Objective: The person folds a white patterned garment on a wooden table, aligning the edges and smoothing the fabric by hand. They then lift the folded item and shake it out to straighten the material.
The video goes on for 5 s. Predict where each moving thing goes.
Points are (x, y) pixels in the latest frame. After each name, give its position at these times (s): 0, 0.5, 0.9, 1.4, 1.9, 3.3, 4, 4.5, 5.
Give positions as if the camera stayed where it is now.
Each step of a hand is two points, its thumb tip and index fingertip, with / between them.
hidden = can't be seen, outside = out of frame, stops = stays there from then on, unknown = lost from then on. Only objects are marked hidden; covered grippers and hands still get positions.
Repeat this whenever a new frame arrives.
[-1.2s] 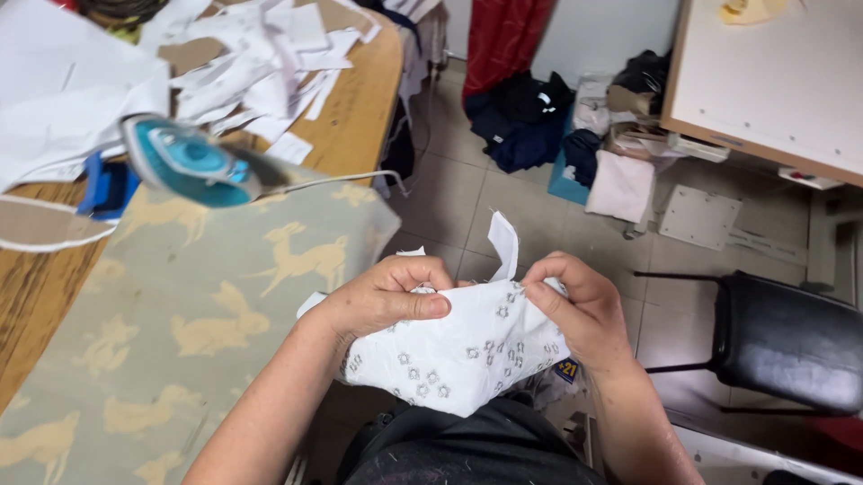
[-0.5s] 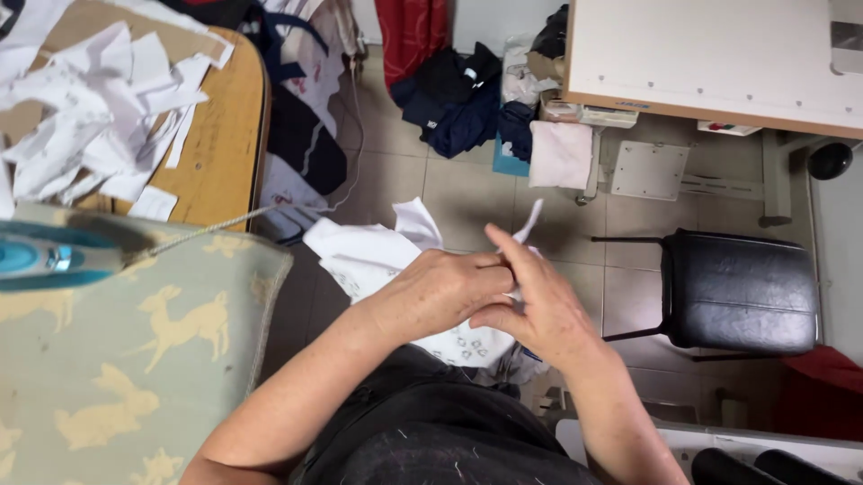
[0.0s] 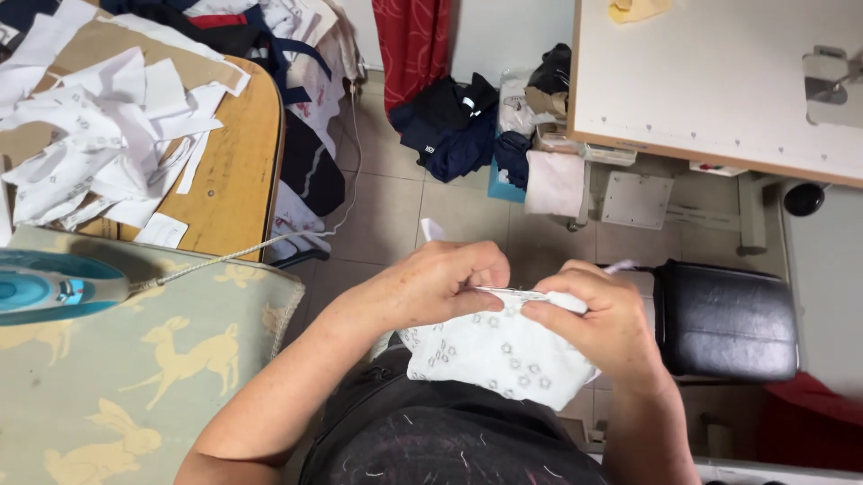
white garment with gray star pattern: (499, 348) (488, 294) (497, 300) (494, 313) (510, 322) (549, 323) (538, 315) (507, 314) (525, 305)
left hand: (499, 308)/(497, 285) (408, 258)/(429, 253) (447, 301)/(439, 297) (444, 318)/(431, 317) (401, 312)/(402, 306) (341, 322)/(336, 271) (345, 260)/(347, 268) (313, 278)/(330, 296) (392, 296)/(378, 311)
right hand: (522, 309)/(531, 298) (521, 262)/(514, 244) (527, 265)/(508, 246) (520, 279)/(499, 266) (557, 299)/(530, 291) (563, 302)/(534, 299) (569, 291)/(542, 289) (538, 285)/(525, 282) (560, 268)/(543, 264)

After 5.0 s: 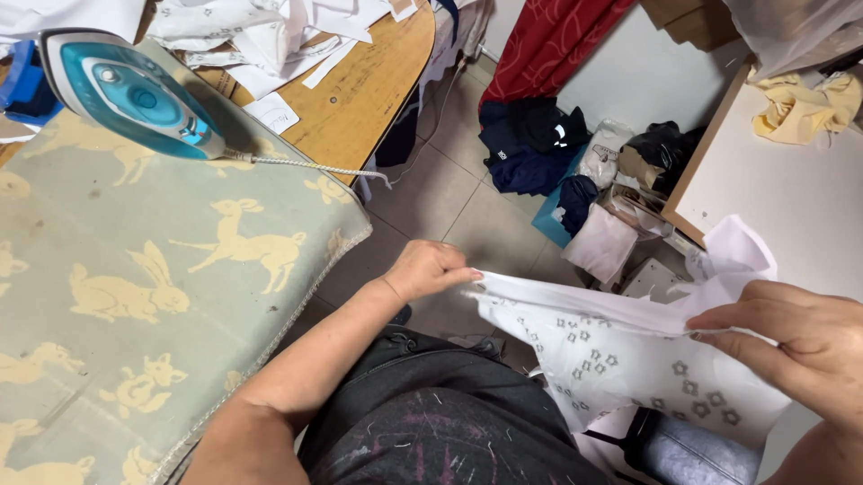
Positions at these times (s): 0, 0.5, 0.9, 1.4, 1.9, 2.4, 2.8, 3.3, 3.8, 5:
white garment with gray star pattern: (631, 348) (694, 349) (667, 337) (655, 340) (636, 335) (617, 324) (614, 316) (614, 304) (606, 315) (624, 277)
left hand: (478, 275)/(452, 281) (364, 285)/(390, 257) (494, 262)/(498, 253) (548, 244)/(561, 257) (559, 249)/(562, 253) (541, 240)/(568, 254) (541, 264)/(548, 252) (549, 264)/(552, 253) (532, 257)/(537, 255) (576, 220)/(590, 213)
right hand: (711, 334)/(691, 322) outside/(779, 327) (749, 323)/(739, 311) (725, 320)/(724, 306) (703, 308)/(702, 288) (683, 294)/(687, 280) (673, 278)/(677, 265) (685, 253)/(687, 249) (683, 268)/(691, 256) (701, 273)/(711, 267)

